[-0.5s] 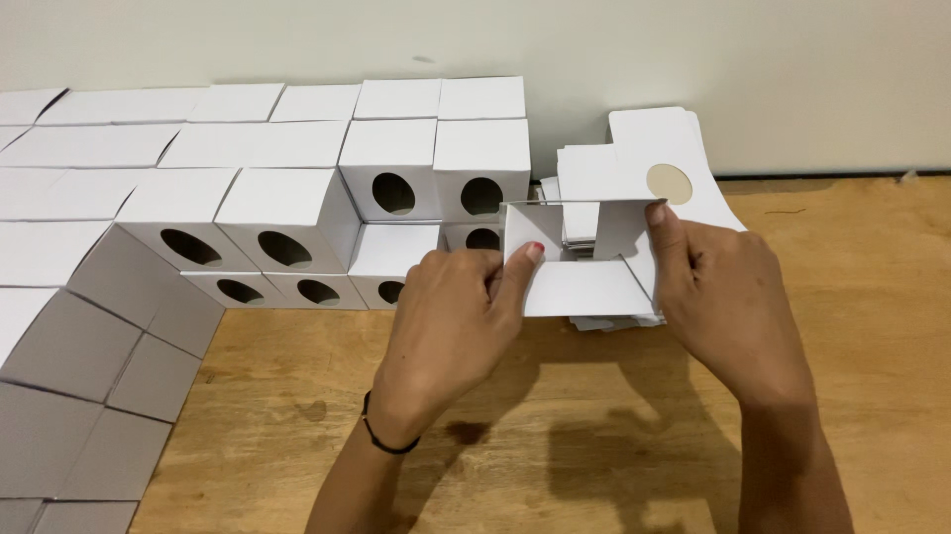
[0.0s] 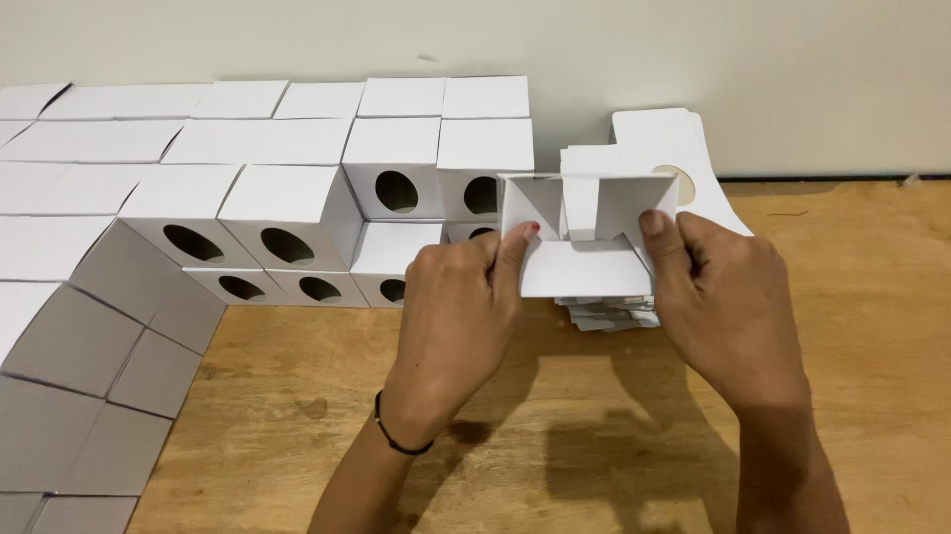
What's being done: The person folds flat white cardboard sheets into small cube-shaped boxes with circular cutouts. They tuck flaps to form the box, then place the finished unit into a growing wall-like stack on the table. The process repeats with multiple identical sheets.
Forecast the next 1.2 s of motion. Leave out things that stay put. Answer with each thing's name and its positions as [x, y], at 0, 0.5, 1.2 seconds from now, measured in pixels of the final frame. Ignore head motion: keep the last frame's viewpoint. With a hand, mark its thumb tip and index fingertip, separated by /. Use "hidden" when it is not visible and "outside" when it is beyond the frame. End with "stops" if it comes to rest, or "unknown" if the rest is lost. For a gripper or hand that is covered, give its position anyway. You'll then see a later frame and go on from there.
partly folded white cardboard box: [588, 236] [583, 213] [597, 175]
left hand: [528, 240]/[520, 297] [521, 238]/[516, 295] [557, 240]/[544, 244]
right hand: [656, 223]/[705, 297] [629, 238]/[693, 281] [557, 251]/[668, 179]

